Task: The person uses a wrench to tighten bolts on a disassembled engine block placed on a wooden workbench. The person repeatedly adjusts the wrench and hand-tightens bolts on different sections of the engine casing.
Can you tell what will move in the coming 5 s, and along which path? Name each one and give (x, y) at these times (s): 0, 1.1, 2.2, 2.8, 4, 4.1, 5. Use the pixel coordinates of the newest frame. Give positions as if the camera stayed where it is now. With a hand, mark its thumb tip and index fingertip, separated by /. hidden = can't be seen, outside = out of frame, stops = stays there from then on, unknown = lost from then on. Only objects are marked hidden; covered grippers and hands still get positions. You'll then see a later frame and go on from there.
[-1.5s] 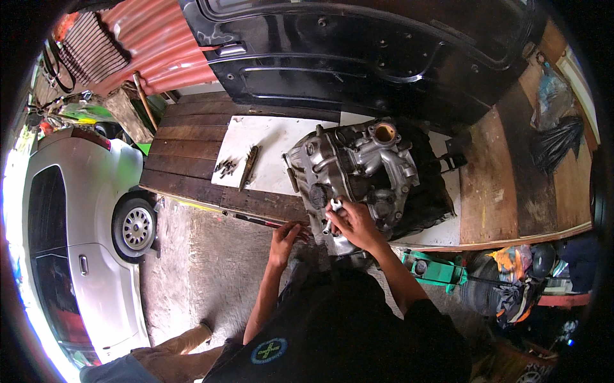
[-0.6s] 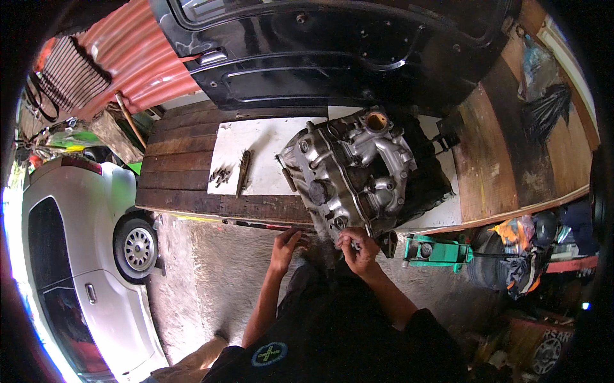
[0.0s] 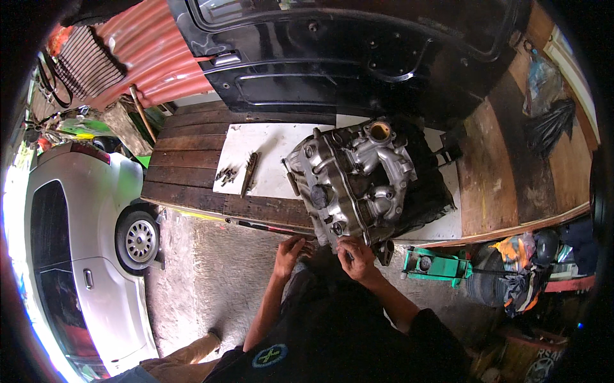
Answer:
silver combination wrench: (345, 253) (323, 202) (339, 260) (336, 260) stops
right hand: (342, 247)/(341, 243) (316, 198)/(319, 190) (345, 245)/(345, 240) (339, 243)/(340, 237) (347, 243)/(348, 237) (347, 246)/(348, 240) (336, 248)/(337, 241)

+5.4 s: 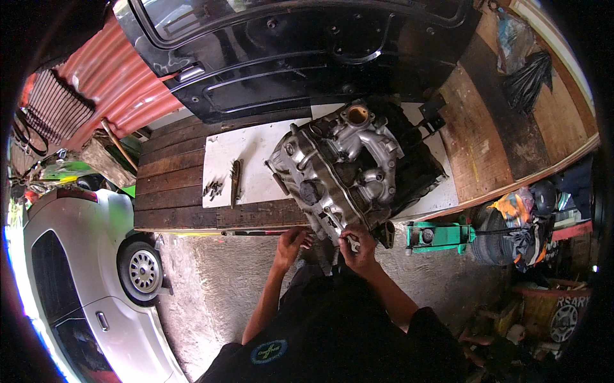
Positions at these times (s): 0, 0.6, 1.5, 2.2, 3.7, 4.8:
silver combination wrench: (338, 231) (338, 254) (335, 253) (312, 192) (344, 243) (344, 245)
left hand: (303, 233)/(310, 232) (304, 233)/(310, 232) (302, 232)/(307, 231) (292, 237)/(297, 239) (304, 233)/(310, 231) (301, 236)/(306, 235)
right hand: (342, 240)/(344, 232) (336, 249)/(336, 246) (340, 250)/(339, 248) (306, 195)/(310, 186) (343, 239)/(338, 236) (342, 245)/(338, 243)

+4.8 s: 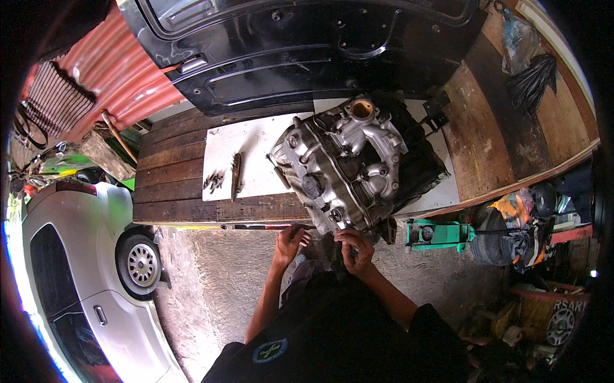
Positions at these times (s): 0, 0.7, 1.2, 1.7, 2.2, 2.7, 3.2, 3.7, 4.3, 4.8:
silver combination wrench: (345, 240) (317, 191) (321, 193) (350, 225) (345, 239) (347, 235) (348, 228) (311, 188) (325, 187) (347, 225)
right hand: (344, 240)/(339, 238) (312, 193)/(315, 186) (316, 182)/(319, 177) (353, 225)/(355, 219) (344, 236)/(340, 230) (346, 232)/(344, 224) (344, 229)/(344, 219) (304, 189)/(311, 187) (315, 169)/(322, 173) (353, 227)/(355, 222)

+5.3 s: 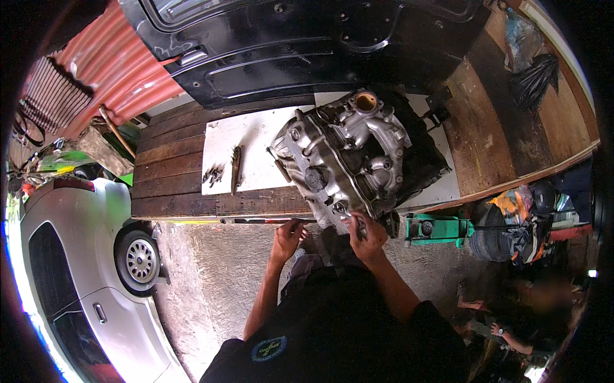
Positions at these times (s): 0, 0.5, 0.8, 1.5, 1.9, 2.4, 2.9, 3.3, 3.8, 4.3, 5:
silver combination wrench: (351, 220) (309, 179) (305, 182) (338, 201) (342, 215) (354, 214) (355, 208) (356, 208) (353, 222) (318, 190) (321, 187)
left hand: (301, 225)/(305, 224) (291, 233)/(295, 231) (293, 233)/(297, 231) (305, 238)/(306, 235) (307, 243)/(309, 240) (293, 246)/(296, 241) (310, 245)/(312, 241) (297, 241)/(300, 237) (285, 234)/(290, 230) stops
right hand: (349, 220)/(352, 212) (305, 181)/(311, 183) (301, 180)/(310, 181) (335, 191)/(337, 196) (349, 224)/(351, 219) (346, 220)/(346, 212) (355, 216)/(351, 211) (353, 217)/(352, 210) (357, 227)/(354, 223) (305, 183)/(308, 176) (305, 163)/(309, 164)

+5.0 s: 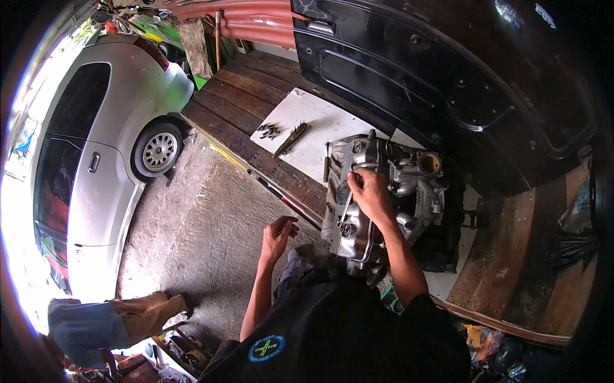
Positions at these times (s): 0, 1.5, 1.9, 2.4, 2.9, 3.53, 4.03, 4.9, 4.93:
silver combination wrench: (347, 203) (345, 245) (341, 250) (341, 249) (338, 245) (344, 211) (346, 218) hidden hidden
left hand: (290, 221)/(296, 221) (333, 227)/(336, 225) (333, 229)/(336, 228) (334, 228)/(335, 226) (338, 229)/(338, 231) (301, 204)/(307, 207) (303, 206)/(310, 207) (298, 199)/(305, 204) (297, 199)/(304, 204)
right hand: (349, 175)/(352, 178) (341, 258)/(350, 256) (334, 268)/(341, 264) (333, 270)/(338, 260) (330, 253)/(341, 249) (348, 218)/(350, 219) (351, 227)/(351, 226) (333, 209)/(334, 208) (334, 211)/(336, 210)

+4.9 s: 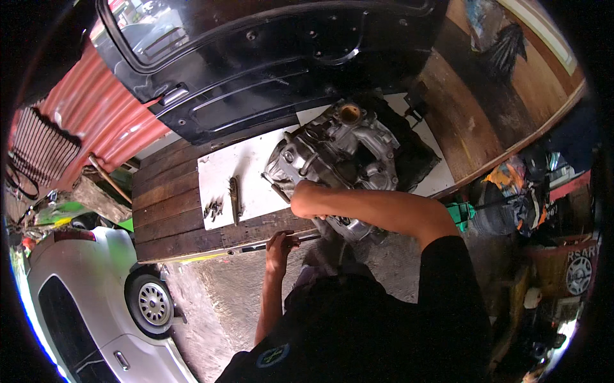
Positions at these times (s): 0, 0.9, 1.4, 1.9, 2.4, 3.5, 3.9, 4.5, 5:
silver combination wrench: hidden (347, 235) (346, 235) (333, 203) (303, 201) (344, 209) (344, 215) (345, 237) (348, 240)
left hand: (283, 236)/(291, 233) (293, 224)/(302, 225) (287, 229)/(296, 229) (275, 235)/(284, 233) (293, 244)/(301, 237) (325, 241)/(319, 232) (329, 225)/(326, 221) (332, 229)/(330, 224) (336, 236)/(331, 225)
right hand: (317, 215)/(316, 213) (351, 247)/(352, 240) (346, 243)/(351, 236) (339, 207)/(337, 191) (302, 202)/(293, 191) (346, 200)/(342, 195) (348, 217)/(345, 211) (354, 247)/(348, 245) (360, 241)/(351, 243)

